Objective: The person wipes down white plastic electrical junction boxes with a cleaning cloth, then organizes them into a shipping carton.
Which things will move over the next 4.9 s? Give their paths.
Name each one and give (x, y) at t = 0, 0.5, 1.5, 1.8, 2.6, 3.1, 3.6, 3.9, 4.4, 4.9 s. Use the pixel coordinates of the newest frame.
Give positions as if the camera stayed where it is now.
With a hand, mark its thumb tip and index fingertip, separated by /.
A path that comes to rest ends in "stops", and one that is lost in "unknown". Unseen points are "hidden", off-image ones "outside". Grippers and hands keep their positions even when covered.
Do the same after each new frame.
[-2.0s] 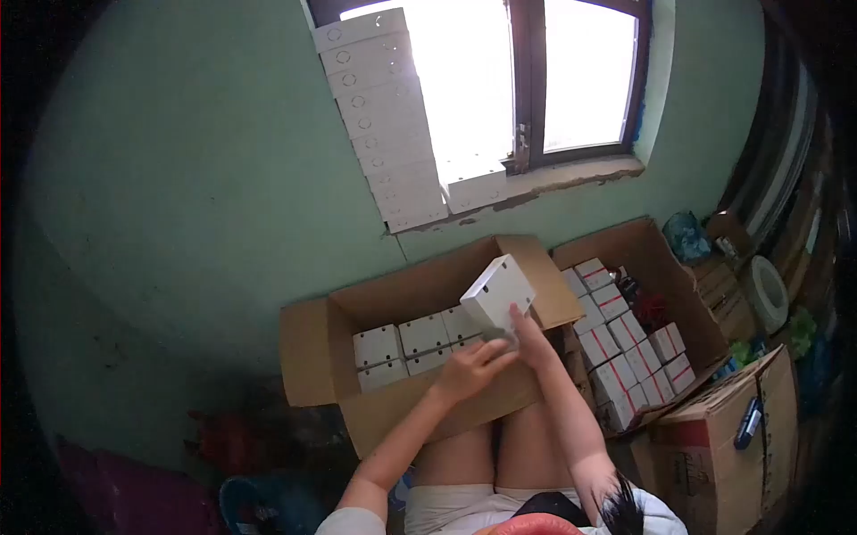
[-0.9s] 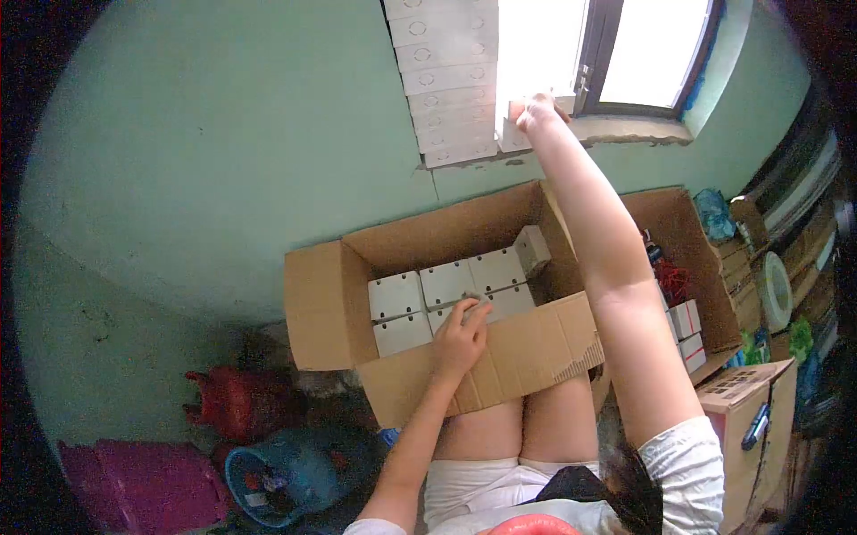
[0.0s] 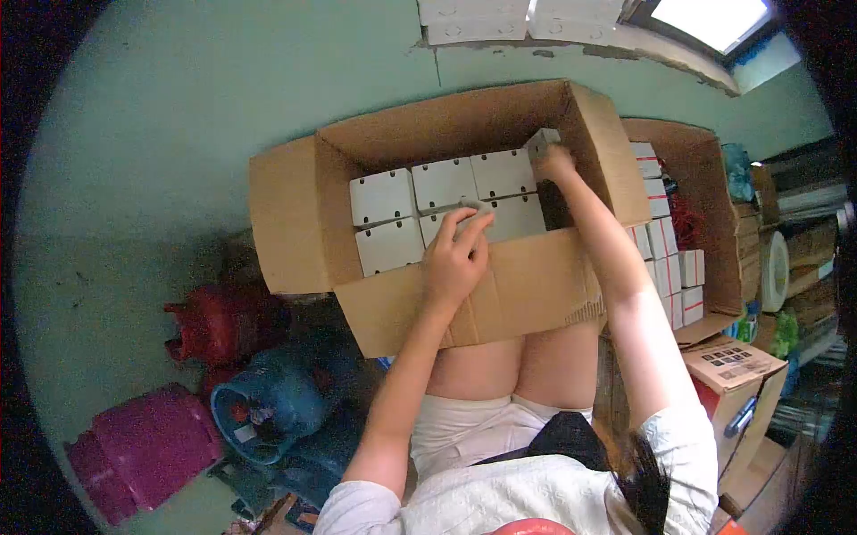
white plastic junction box: (544, 150) (540, 147) (581, 178) (587, 177) (584, 180) (588, 198) (602, 227) (597, 231) (604, 221) (605, 226)
gray cleaning cloth: (470, 211) (472, 214) (476, 208) (591, 190) (614, 199) (606, 235) (628, 221) (627, 205) (635, 239) (625, 237)
left hand: (479, 237)/(489, 218) (480, 235)/(490, 217) (484, 220)/(476, 195) (595, 208)/(598, 179) (610, 223)/(620, 196) (601, 244)/(611, 222) (625, 229)/(643, 212) (626, 213)/(633, 194) (632, 254)/(636, 235) (633, 277)/(647, 259)
right hand: (534, 167)/(549, 153) (539, 152)/(545, 147) (617, 189)/(613, 173) (613, 187)/(615, 177) (611, 190)/(616, 183) (621, 183)/(622, 168) (627, 183)/(604, 170) (624, 186)/(598, 175) (634, 196)/(610, 184) (633, 206)/(610, 194)

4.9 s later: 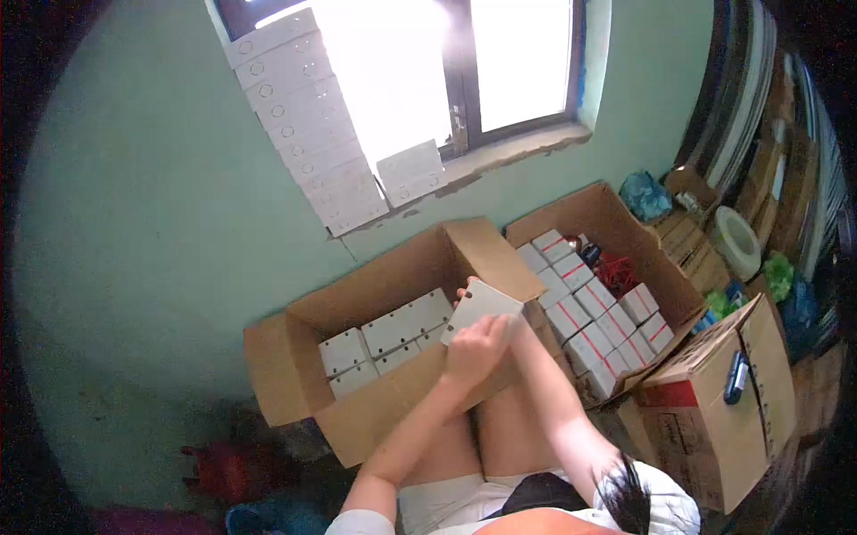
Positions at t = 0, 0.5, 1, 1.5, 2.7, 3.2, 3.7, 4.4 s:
white plastic junction box: (482, 313) (486, 318) (486, 319) (485, 319) (488, 313) (496, 306) (510, 305) (506, 304)
gray cleaning cloth: (487, 311) (475, 313) (463, 308) (467, 323) (444, 321) (458, 312) (514, 336) (467, 318)
left hand: (504, 335)/(504, 317) (481, 330)/(487, 316) (467, 323)/(471, 308) (470, 333)/(475, 316) (451, 337)/(452, 317) (462, 328)/(457, 307) (506, 346)/(510, 332) (473, 323)/(465, 318)
right hand: (500, 288)/(478, 289) (495, 276)/(475, 277) (495, 277)/(477, 276) (492, 280)/(474, 277) (503, 282)/(484, 276) (512, 280)/(488, 275) (501, 273)/(492, 278) (514, 279)/(498, 280)

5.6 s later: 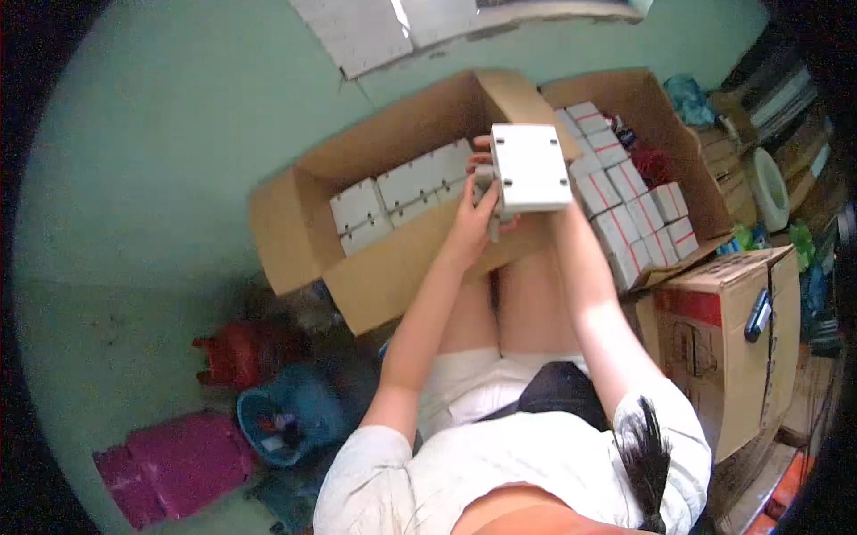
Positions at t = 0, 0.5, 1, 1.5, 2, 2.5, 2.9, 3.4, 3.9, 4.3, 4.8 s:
white plastic junction box: (530, 167) (465, 159) (490, 162) (485, 161) (488, 170) (476, 151) (467, 160) (470, 164) (459, 176) (450, 184) (456, 157)
gray cleaning cloth: (487, 191) (447, 188) (506, 185) (495, 173) (458, 165) (449, 180) (418, 154) (444, 150) (433, 186) (432, 209) (448, 200)
left hand: (496, 184)/(494, 174) (462, 186)/(447, 165) (497, 201)/(500, 170) (489, 190)/(499, 175) (470, 181)/(468, 159) (453, 184)/(446, 167) (424, 153)/(414, 142) (449, 154)/(441, 143) (437, 186)/(427, 174) (445, 215)/(426, 198) (456, 200)/(437, 187)
right hand: (523, 136)/(490, 139) (503, 141)/(475, 150) (512, 145)/(489, 157) (510, 144)/(486, 155) (505, 145)/(483, 157) (504, 161)/(489, 144) (466, 182)/(481, 161) (466, 188)/(488, 179) (471, 204)/(468, 182) (453, 226)/(458, 187) (457, 189)/(454, 176)

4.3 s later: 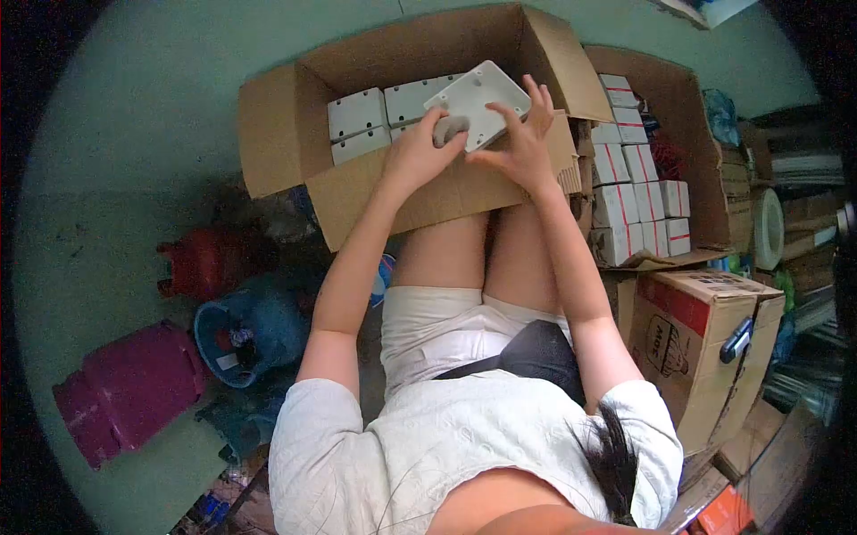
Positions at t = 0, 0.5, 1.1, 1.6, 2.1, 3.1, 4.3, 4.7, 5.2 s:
white plastic junction box: (478, 107) (492, 81) (489, 88) (487, 88) (488, 93) (478, 62) (490, 90) (482, 98) (478, 99)
gray cleaning cloth: (450, 130) (470, 124) (475, 127) (487, 132) (499, 134) (470, 103) (506, 131) (492, 88) (491, 92)
left hand: (464, 138)/(445, 116) (480, 126)/(461, 107) (483, 138)/(473, 130) (493, 137)/(494, 123) (500, 134)/(499, 121) (488, 112)/(478, 91) (508, 135)/(514, 127) (501, 89)/(495, 69) (492, 75)/(486, 69)
right hand: (470, 152)/(488, 113) (485, 115)/(481, 101) (480, 129)/(484, 120) (509, 115)/(489, 120) (533, 112)/(492, 111) (520, 112)/(479, 106) (541, 102)/(490, 100) (533, 101)/(487, 100) (526, 109)/(481, 103)

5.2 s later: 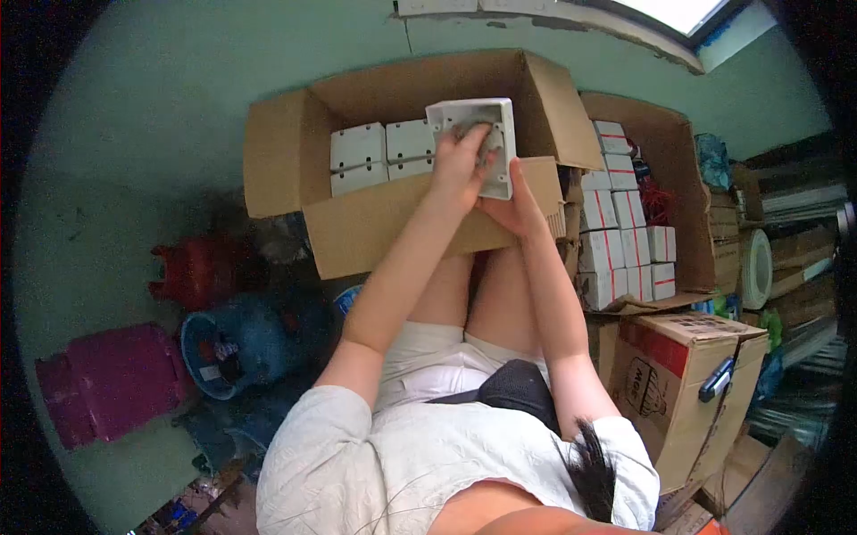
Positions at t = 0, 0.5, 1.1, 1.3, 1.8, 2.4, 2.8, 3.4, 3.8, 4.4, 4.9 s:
white plastic junction box: (473, 146) (472, 145) (520, 112) (570, 7) outside outside outside outside hidden hidden hidden
gray cleaning cloth: (485, 140) (462, 134) (414, 144) (379, 153) (374, 157) (372, 157) (369, 156) (369, 157) (368, 158) (359, 157) (358, 157)
left hand: (487, 125)/(483, 118) (447, 118)/(448, 117) (410, 148)/(400, 155) (381, 162)/(369, 163) (375, 170)/(363, 164) (372, 167)/(359, 164) (369, 167)/(356, 164) (368, 165)/(356, 162) (368, 166)/(356, 163) (360, 162)/(350, 153) (358, 162)/(349, 154)
right hand: (517, 158)/(476, 149) (511, 164)/(480, 155) (559, 139)/(524, 121) (577, 29)/(591, 14) outside outside outside outside outside (450, 140)/(458, 107) (450, 133)/(458, 101)

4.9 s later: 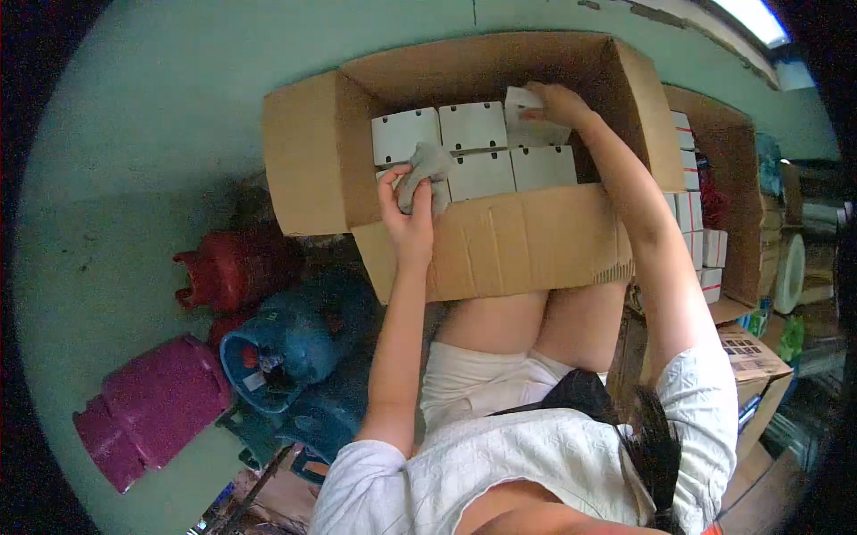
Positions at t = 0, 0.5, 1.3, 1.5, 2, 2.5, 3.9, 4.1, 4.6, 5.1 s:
white plastic junction box: (538, 115) (603, 166) (612, 155) (623, 184) (625, 169) (582, 162) (567, 195) (560, 194) stops
gray cleaning cloth: (424, 175) (572, 187) (634, 233) (628, 153) (632, 223) (625, 245) (533, 166) (572, 196) (549, 159) (580, 162)
left hand: (425, 184)/(411, 171) (534, 218)/(552, 170) (593, 236)/(633, 223) (590, 191)/(633, 162) (574, 212)/(621, 188) (577, 263)/(622, 264) (510, 200)/(535, 172) (546, 229)/(565, 203) (543, 201)/(564, 169) (554, 192)/(571, 158)
right hand: (523, 127)/(528, 84) (626, 125)/(585, 126) (628, 127)/(589, 127) (642, 139)/(600, 141) (638, 132)/(600, 132) (606, 126)/(565, 134) (577, 142)/(554, 154) (577, 141)/(555, 152) (571, 137)/(550, 149) (569, 138)/(550, 147)

